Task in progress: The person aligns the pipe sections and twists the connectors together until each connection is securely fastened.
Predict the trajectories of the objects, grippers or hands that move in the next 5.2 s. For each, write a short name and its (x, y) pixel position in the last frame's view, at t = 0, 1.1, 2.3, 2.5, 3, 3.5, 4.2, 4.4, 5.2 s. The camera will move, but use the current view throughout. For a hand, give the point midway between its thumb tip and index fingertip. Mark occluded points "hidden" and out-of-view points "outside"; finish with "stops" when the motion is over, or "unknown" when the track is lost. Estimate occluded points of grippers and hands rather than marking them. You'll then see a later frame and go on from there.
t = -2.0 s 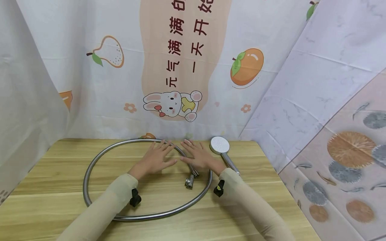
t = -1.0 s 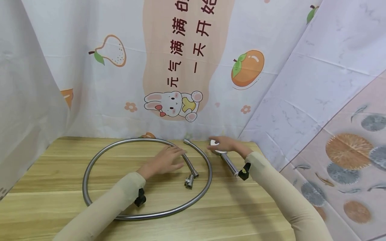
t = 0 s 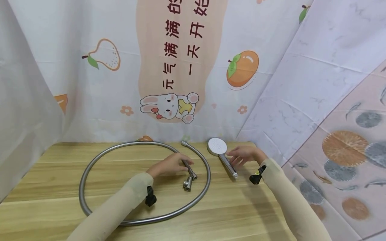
chrome handheld shower head: (221, 156) (222, 155) (219, 155) (218, 155) (216, 152) (212, 144) (210, 128) (212, 121) (210, 99)
flexible metal shower hose: (81, 194) (82, 193) (82, 193) (81, 192) (81, 192) (80, 196) (79, 196) (80, 196) (72, 199)
left hand: (189, 168) (190, 173) (192, 167) (192, 167) (193, 164) (193, 159) (192, 148) (190, 143) (178, 130)
right hand: (227, 158) (227, 166) (220, 166) (221, 167) (219, 166) (214, 157) (209, 141) (208, 135) (203, 115)

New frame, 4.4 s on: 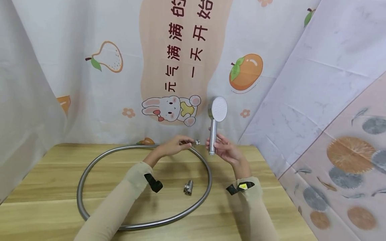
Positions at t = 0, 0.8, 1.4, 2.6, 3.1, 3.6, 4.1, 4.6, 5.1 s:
chrome handheld shower head: (214, 125) (213, 105) (213, 105) (215, 107) (213, 108) (213, 111) (213, 111) (214, 110) (217, 108)
flexible metal shower hose: (80, 199) (72, 200) (74, 197) (75, 195) stops
left hand: (192, 146) (179, 133) (181, 140) (184, 146) (185, 147) (185, 148) (188, 145) stops
right hand: (210, 138) (206, 118) (202, 116) (200, 116) (198, 117) (198, 123) (197, 124) (198, 122) (201, 119)

